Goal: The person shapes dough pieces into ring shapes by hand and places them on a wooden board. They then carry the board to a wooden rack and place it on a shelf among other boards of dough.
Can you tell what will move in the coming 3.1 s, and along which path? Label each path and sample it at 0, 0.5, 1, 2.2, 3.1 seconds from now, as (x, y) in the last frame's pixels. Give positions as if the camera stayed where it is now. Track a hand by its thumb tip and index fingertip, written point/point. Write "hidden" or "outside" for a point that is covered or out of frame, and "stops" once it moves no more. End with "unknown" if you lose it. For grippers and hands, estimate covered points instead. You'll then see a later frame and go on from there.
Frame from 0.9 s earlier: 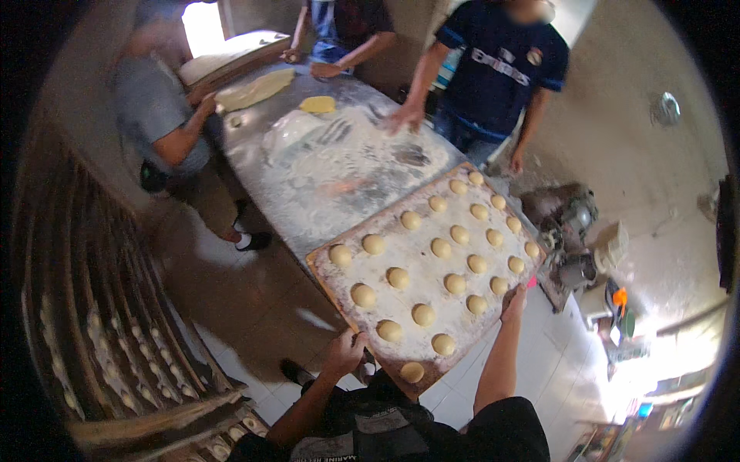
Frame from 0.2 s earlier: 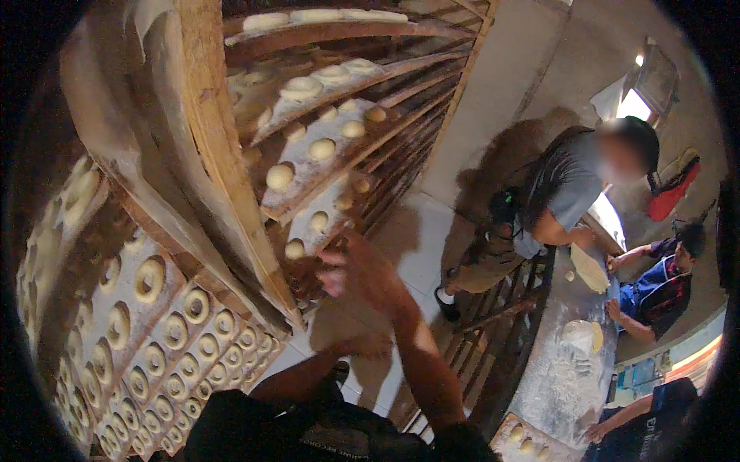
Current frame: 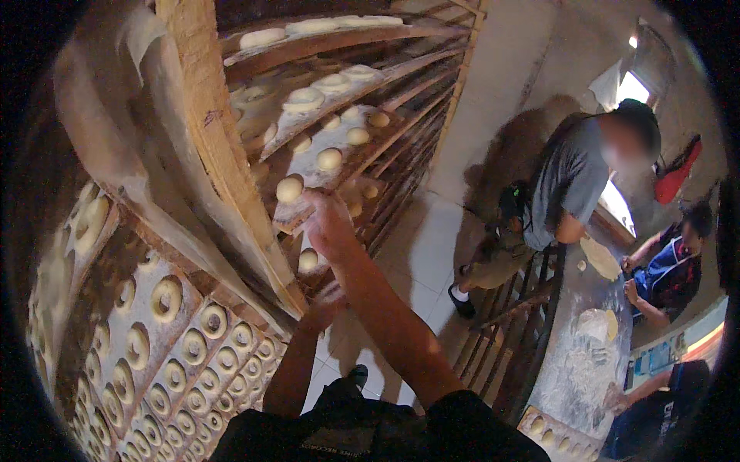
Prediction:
floured wooden board of dough balls: (321, 159) (438, 226) (529, 316) (497, 344) (504, 363)
left hand: (346, 295)/(353, 284) (357, 221)/(373, 220) (426, 227)/(438, 234) (421, 304)/(420, 308) (361, 256)/(370, 260)
right hand: (303, 205)/(303, 194) (524, 334)/(522, 321) outside (508, 447)/(513, 440) (497, 444)/(499, 431)

